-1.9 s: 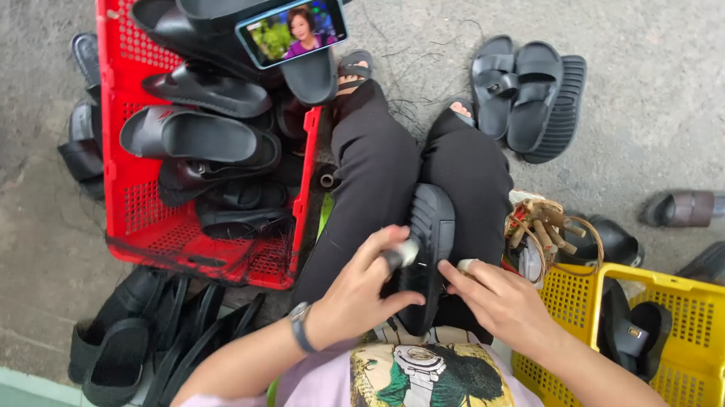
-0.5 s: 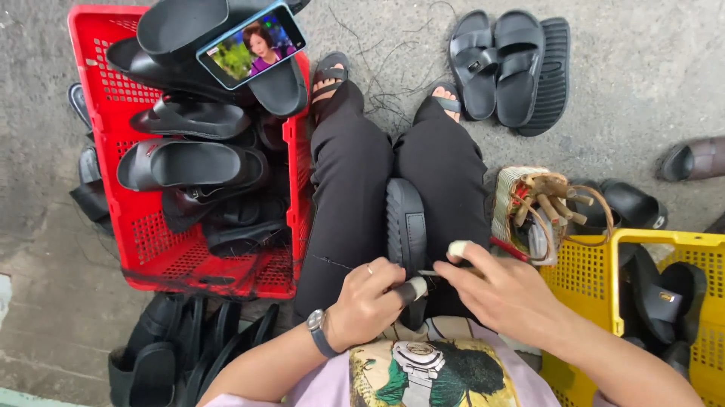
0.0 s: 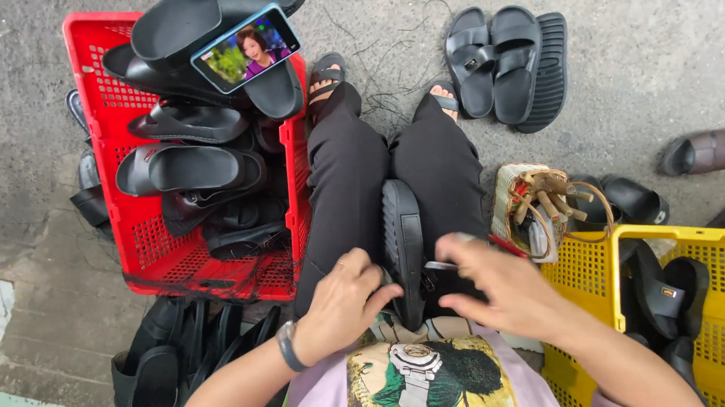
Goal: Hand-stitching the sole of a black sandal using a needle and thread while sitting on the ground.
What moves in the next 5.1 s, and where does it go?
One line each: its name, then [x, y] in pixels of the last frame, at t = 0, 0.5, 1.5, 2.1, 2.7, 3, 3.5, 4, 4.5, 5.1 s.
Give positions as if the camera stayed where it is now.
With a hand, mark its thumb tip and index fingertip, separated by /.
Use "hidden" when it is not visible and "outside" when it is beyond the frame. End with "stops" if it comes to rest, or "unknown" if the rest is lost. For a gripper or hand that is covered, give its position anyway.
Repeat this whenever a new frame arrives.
black sandal with ridged sole: [403, 253] [401, 254] [408, 257] [391, 256] [397, 252] [393, 258] [392, 258] [384, 259] [382, 257] [379, 251]
wooden-handled stitching awl: [449, 267] [436, 287] [432, 270] [458, 280] [443, 265] [462, 291] [449, 260] [422, 259] [430, 258] [438, 270]
black stitching thread: [379, 271] [372, 228] [383, 274] [327, 269] [372, 260] [404, 257] [368, 240] [332, 234] [382, 258] [325, 258]
left hand: [396, 289]/[377, 288] [333, 163]/[355, 181] [395, 314]/[393, 293] [401, 280]/[411, 272] [398, 290]/[370, 274] [376, 227]/[383, 237] [352, 237]/[357, 204] [395, 276]/[380, 229] [388, 276]/[379, 257] [396, 276]/[390, 280]
right hand: [450, 306]/[441, 253] [432, 283]/[424, 265] [431, 280]/[427, 256] [475, 299]/[446, 280] [438, 300]/[431, 251] [448, 290]/[436, 282] [447, 265]/[417, 249] [424, 268]/[408, 251] [423, 275]/[413, 255] [451, 280]/[434, 264]

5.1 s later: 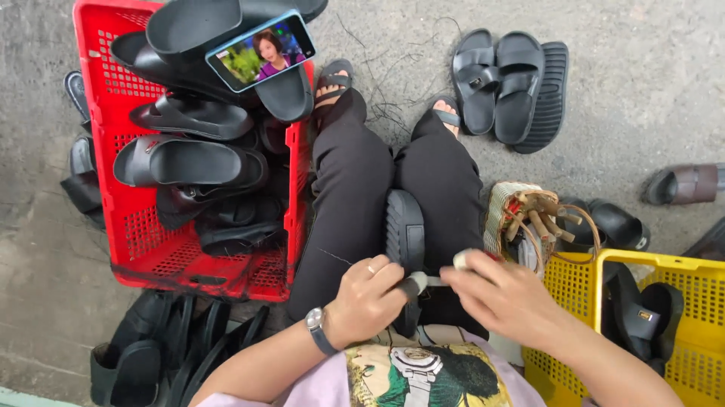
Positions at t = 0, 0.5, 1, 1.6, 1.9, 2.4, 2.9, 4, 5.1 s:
wooden-handled stitching awl: [451, 279] [446, 273] [466, 266] [500, 271] [435, 290] [445, 291] [458, 285] [431, 266] [578, 239]
black stitching thread: [342, 260] [337, 259] [441, 272] [445, 276] [337, 263] [378, 260] [390, 218] [382, 264] [446, 255]
left hand: [412, 283]/[407, 287] [419, 285]/[403, 289] [422, 280]/[427, 274] [409, 291]/[396, 293] [414, 291]/[401, 294] [409, 286]/[370, 257] [375, 150]/[398, 172] [399, 280]/[373, 278] [408, 285]/[388, 281]
right hand: [463, 290]/[448, 273] [456, 282]/[445, 265] [472, 282]/[460, 269] [504, 292]/[507, 266] [447, 300]/[436, 300] [450, 283]/[437, 270] [438, 283]/[425, 278] [430, 271]/[426, 247] [624, 249]/[621, 225]

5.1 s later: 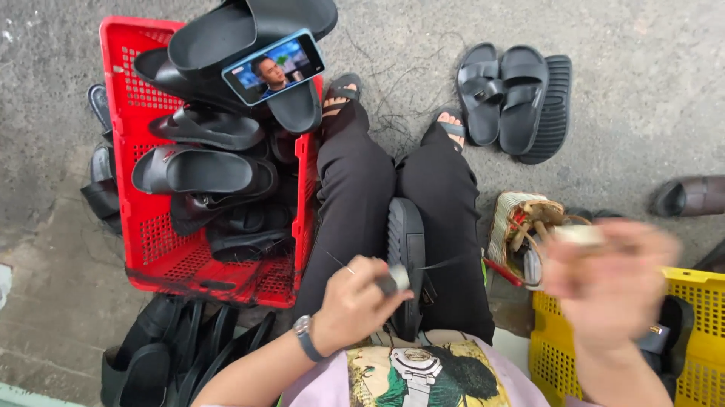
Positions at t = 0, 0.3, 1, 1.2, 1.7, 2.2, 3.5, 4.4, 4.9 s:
wooden-handled stitching awl: [572, 249] [467, 296] [453, 261] [450, 262] [431, 264] [457, 268] [456, 277] [427, 251] [427, 255]
black stitching thread: [444, 263] [404, 276] [375, 245] [376, 251] [381, 261] [392, 255] [390, 214] [378, 240] [389, 250]
left hand: [407, 293]/[388, 289] [389, 265]/[397, 281] [358, 240]/[365, 213] [396, 279]/[382, 249] [399, 277]/[375, 273] [396, 273]/[393, 263] [377, 133]/[405, 156] [400, 264]/[389, 234] [390, 260]/[390, 246]
right hand: [617, 259]/[613, 235] [450, 294]/[441, 283] [448, 268]/[421, 252] [449, 268]/[419, 248] [429, 273]/[427, 253] [459, 279]/[428, 255] [442, 265]/[424, 263] [426, 257]/[413, 237] [427, 265]/[429, 248]

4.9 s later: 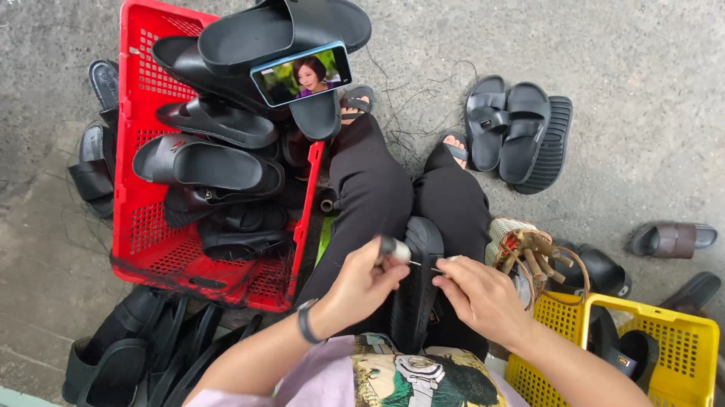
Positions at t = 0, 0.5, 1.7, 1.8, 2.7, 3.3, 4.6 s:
wooden-handled stitching awl: [439, 270] [455, 287] [464, 263] [465, 262] [448, 258] [438, 261] [569, 247]
black stitching thread: [403, 262] [357, 259] [385, 235] [391, 240] [383, 246] [391, 257] [456, 261]
left hand: [403, 272]/[405, 259] [420, 290]/[426, 289] [337, 174]/[316, 164] [347, 194]/[344, 178] [414, 278]/[400, 242] [410, 280]/[382, 268] [415, 288]/[406, 290]
right hand: [438, 280]/[442, 264] [466, 295]/[452, 279] [459, 267]/[433, 245] [461, 265]/[429, 247] [452, 273]/[428, 249] [437, 275]/[433, 252] [591, 257]/[591, 232]

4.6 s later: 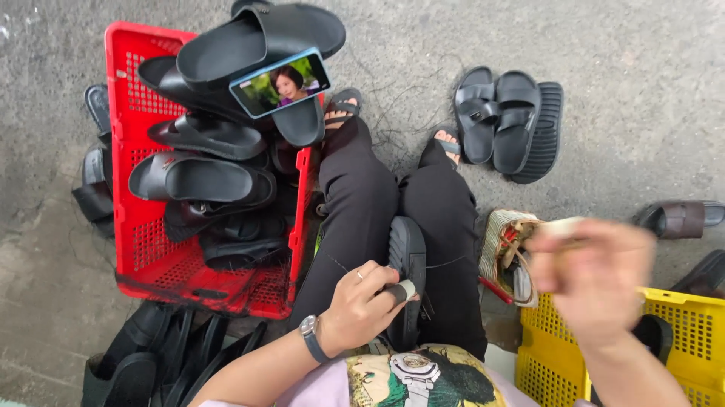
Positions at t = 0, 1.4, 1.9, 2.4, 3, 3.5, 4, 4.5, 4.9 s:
wooden-handled stitching awl: [561, 244] [447, 256] [434, 254] [428, 260] [440, 264] [451, 285] [445, 275] [459, 265] [447, 264]
black stitching thread: [449, 262] [375, 236] [381, 247] [388, 258] [342, 259] [389, 252] [413, 219] [387, 238] [379, 242]
left hand: [411, 291]/[401, 293] [322, 179]/[304, 174] [416, 269]/[381, 258] [389, 268]/[384, 247] [408, 283]/[411, 287] [420, 289]/[389, 251] [399, 158]/[403, 206] [354, 214]/[361, 178] [407, 276]/[401, 240]
right hand: [584, 253]/[582, 229] [454, 265]/[423, 247] [433, 260]/[414, 248] [428, 265]/[427, 253] [464, 278]/[444, 258] [453, 283]/[444, 263] [429, 254]/[424, 241] [456, 275]/[434, 252] [450, 275]/[427, 250]

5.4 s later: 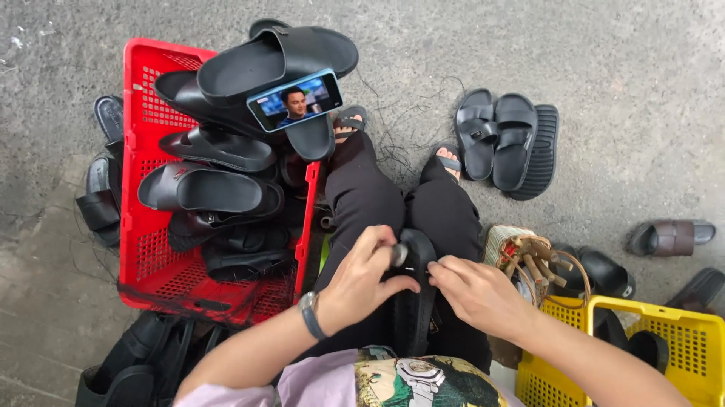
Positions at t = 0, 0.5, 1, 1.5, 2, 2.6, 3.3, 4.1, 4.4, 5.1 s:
black sandal with ridged sole: [413, 291] [411, 292] [413, 287] [415, 283] [428, 278] [434, 293] stops
wooden-handled stitching awl: [437, 275] [456, 273] [436, 270] [474, 270] [452, 275] [475, 290] [457, 273] [467, 308] [467, 292] [489, 274]
black stitching thread: [397, 262] [393, 258] [399, 272] [397, 260] [416, 267] [419, 265] [420, 263] [412, 273] [398, 262] [480, 248]
left hand: [417, 287]/[394, 262] [414, 292]/[400, 262] [389, 305]/[401, 294] [421, 281]/[409, 259] [414, 283]/[412, 260] [393, 270]/[392, 254] [401, 277]/[401, 267] [379, 269]/[386, 254] [400, 275]/[376, 257] [462, 256]/[439, 254]
right hand: [438, 283]/[433, 269] [464, 285]/[429, 264] [438, 280]/[434, 261] [486, 286]/[450, 261] [442, 283]/[442, 278] [455, 296]/[452, 295] [436, 278]/[441, 282] [456, 312]/[440, 295] [457, 291]/[443, 279] [476, 282]/[479, 283]

